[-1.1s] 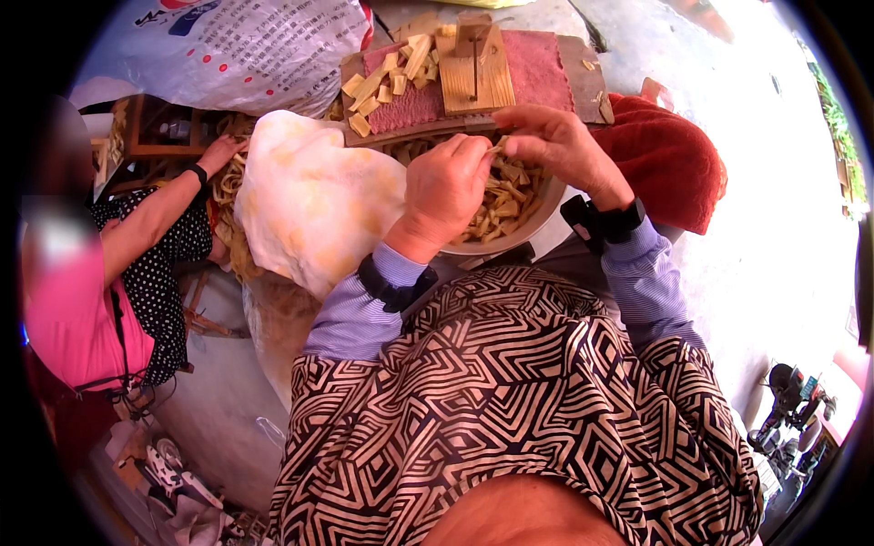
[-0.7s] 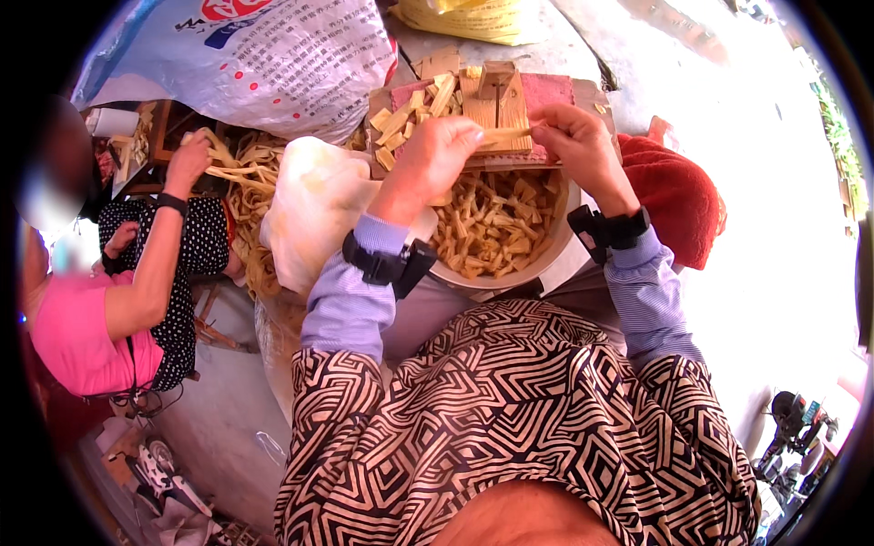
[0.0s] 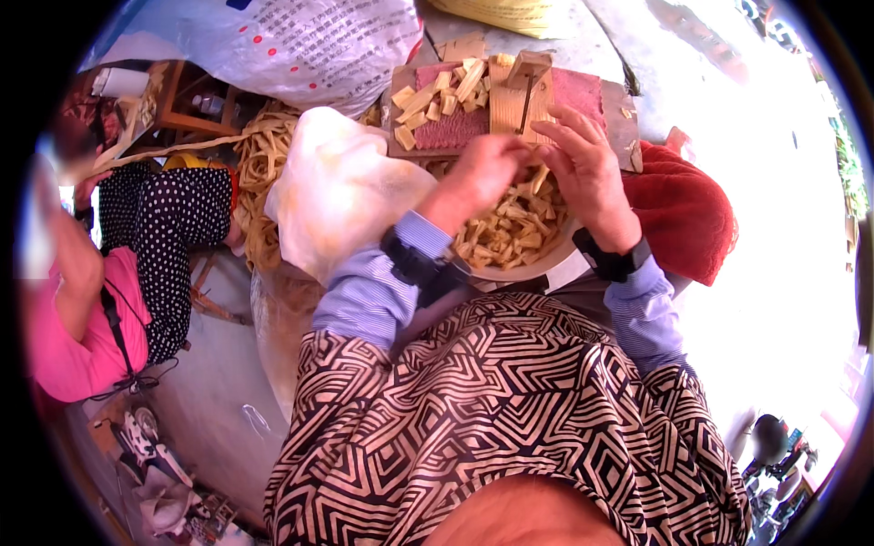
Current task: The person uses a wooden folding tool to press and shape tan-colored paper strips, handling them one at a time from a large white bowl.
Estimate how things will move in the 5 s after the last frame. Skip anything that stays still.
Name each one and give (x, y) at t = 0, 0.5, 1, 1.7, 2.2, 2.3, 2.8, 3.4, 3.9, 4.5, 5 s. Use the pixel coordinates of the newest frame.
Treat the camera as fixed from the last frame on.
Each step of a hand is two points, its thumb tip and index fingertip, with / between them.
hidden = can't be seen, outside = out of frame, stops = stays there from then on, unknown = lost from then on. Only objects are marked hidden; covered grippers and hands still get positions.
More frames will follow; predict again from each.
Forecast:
long tan paper strip: (535, 161) (624, 248) (557, 176) (551, 163) (535, 175) (536, 174) (519, 113) (541, 153) (648, 156) (578, 159) (565, 190)
left hand: (524, 150)/(530, 160) (607, 191)/(614, 195) (555, 195)/(558, 199) (546, 168)/(542, 174) (519, 184)/(518, 178) (528, 181)/(524, 178) (493, 111)/(488, 118) (546, 144)/(527, 165) (685, 108)/(687, 127) (566, 180)/(570, 188) (557, 200)/(563, 175)
right hand: (541, 150)/(542, 137) (592, 261)/(575, 247) (564, 179)/(560, 171) (558, 176)/(558, 165) (565, 162)/(554, 147) (551, 173)/(543, 167) (545, 115)/(544, 111) (542, 138)/(547, 144) (675, 148)/(626, 175) (575, 158)/(571, 148) (554, 187)/(538, 182)

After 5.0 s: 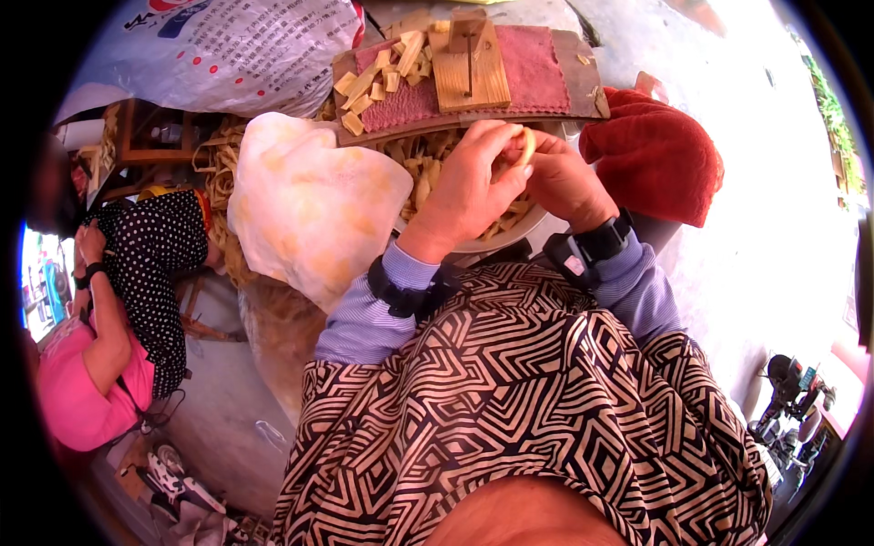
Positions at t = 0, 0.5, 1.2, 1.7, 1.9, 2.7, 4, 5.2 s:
long tan paper strip: (526, 146) (524, 113) (506, 185) (531, 181) (541, 179) (514, 93) (485, 147) (435, 94)
left hand: (518, 157)/(521, 130) (503, 154)/(507, 144) (513, 136)/(522, 123) (551, 171)/(551, 149) (526, 156)/(514, 167) (512, 111)/(528, 107) (469, 158)/(470, 160) (434, 89)/(432, 94)
right hand: (514, 145)/(496, 143) (509, 158)/(505, 146) (530, 172)/(513, 194) (523, 194)/(513, 199) (550, 155)/(538, 163) (519, 94)/(509, 85) (532, 115)/(522, 104) (501, 93)/(495, 92)

